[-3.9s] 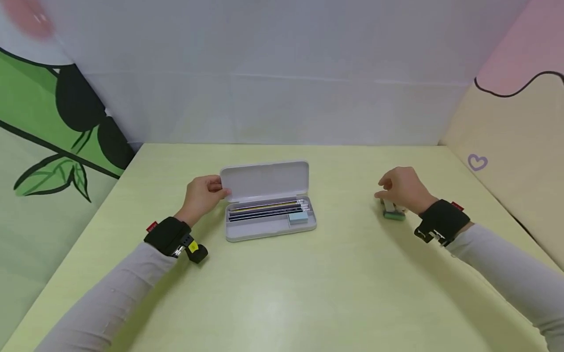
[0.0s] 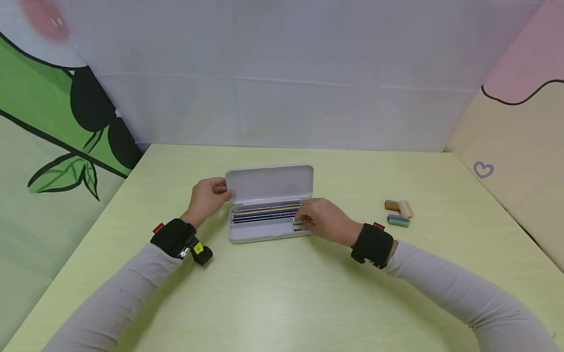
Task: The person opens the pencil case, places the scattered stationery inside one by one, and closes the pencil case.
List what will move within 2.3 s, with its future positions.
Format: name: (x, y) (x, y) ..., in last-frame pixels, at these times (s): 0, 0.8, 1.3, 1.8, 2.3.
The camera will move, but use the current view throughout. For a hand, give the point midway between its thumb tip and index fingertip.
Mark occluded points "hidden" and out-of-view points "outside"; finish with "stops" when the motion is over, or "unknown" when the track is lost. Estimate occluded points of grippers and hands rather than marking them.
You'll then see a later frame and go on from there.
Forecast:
beige eraser: (405, 209) (405, 209) (405, 209) (405, 208) (392, 193)
right hand: (292, 224) (332, 211) (376, 205) (394, 208) (384, 196)

